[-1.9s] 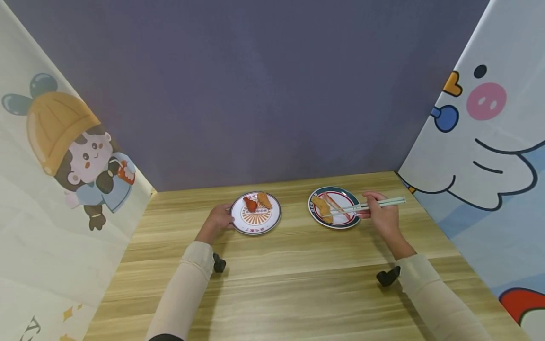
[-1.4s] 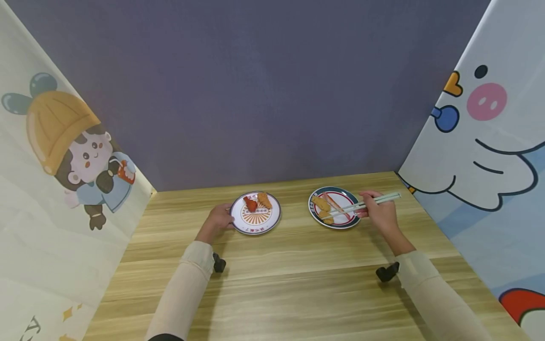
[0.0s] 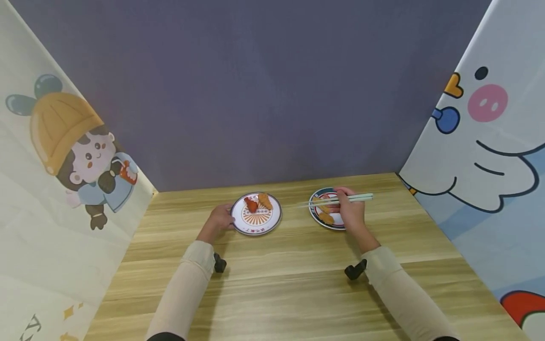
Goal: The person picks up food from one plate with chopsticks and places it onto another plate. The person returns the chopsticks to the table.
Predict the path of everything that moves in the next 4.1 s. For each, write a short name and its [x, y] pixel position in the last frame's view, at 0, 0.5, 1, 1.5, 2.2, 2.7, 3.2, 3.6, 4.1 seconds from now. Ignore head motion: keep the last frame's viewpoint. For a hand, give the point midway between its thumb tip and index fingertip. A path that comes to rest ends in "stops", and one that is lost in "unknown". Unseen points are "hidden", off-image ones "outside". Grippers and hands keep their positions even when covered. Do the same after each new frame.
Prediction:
pair of pale green chopsticks: [341, 200] [317, 202] [304, 201] [294, 202] [289, 203] [293, 203] [294, 203] [295, 203] [300, 202]
right hand: [340, 190] [322, 192] [308, 191] [298, 192] [296, 195] [301, 194] [303, 194] [304, 194] [308, 192]

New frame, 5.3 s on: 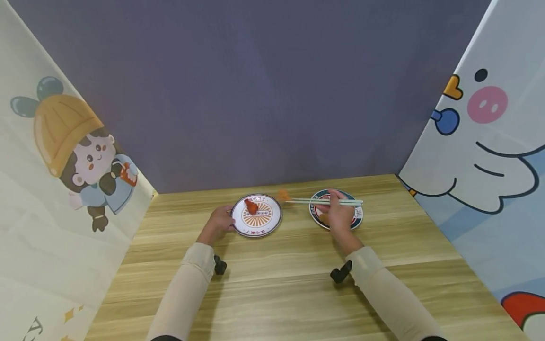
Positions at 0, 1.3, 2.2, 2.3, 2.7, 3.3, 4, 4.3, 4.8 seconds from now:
pair of pale green chopsticks: [322, 202] [354, 202] [372, 206] [373, 207] [379, 209] [380, 211] [381, 208] [379, 202] [368, 197]
orange fried chicken wing: [284, 197] [312, 192] [331, 195] [332, 195] [339, 197] stops
right hand: [333, 192] [366, 195] [385, 198] [386, 198] [392, 201] [392, 203] [393, 199] [393, 195] [377, 189]

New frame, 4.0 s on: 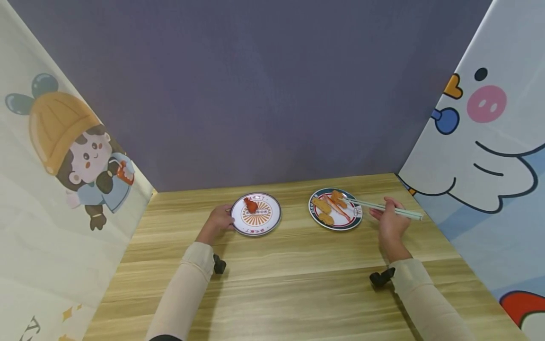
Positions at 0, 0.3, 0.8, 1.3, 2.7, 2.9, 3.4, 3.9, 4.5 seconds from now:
pair of pale green chopsticks: [380, 207] [378, 202] [367, 196] [344, 196] [298, 202] [293, 203] [284, 205] [282, 205] [279, 204]
right hand: [392, 199] [392, 194] [377, 188] [355, 187] [306, 194] [301, 194] [291, 195] stops

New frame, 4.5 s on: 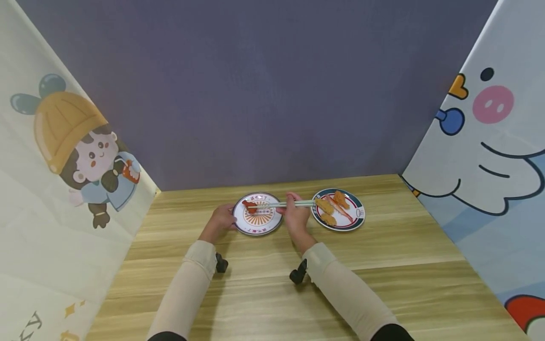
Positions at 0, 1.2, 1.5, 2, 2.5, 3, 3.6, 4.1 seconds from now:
pair of pale green chopsticks: [281, 205] [312, 199] [321, 200] [336, 201] [350, 203] [367, 208] [387, 216] [398, 224]
red chicken drumstick: [250, 207] [274, 198] [281, 198] [294, 196] [306, 197] [320, 199] [337, 205] [342, 218]
right hand: [290, 195] [324, 190] [332, 191] [348, 192] [363, 195] [381, 199] [400, 207] [405, 215]

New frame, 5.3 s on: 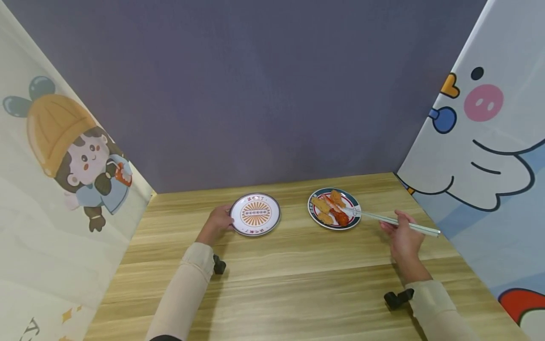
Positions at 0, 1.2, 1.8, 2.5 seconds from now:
pair of pale green chopsticks: [397, 223] [346, 215] [314, 240] [306, 254]
right hand: [403, 212] [342, 209] [308, 242] [301, 259]

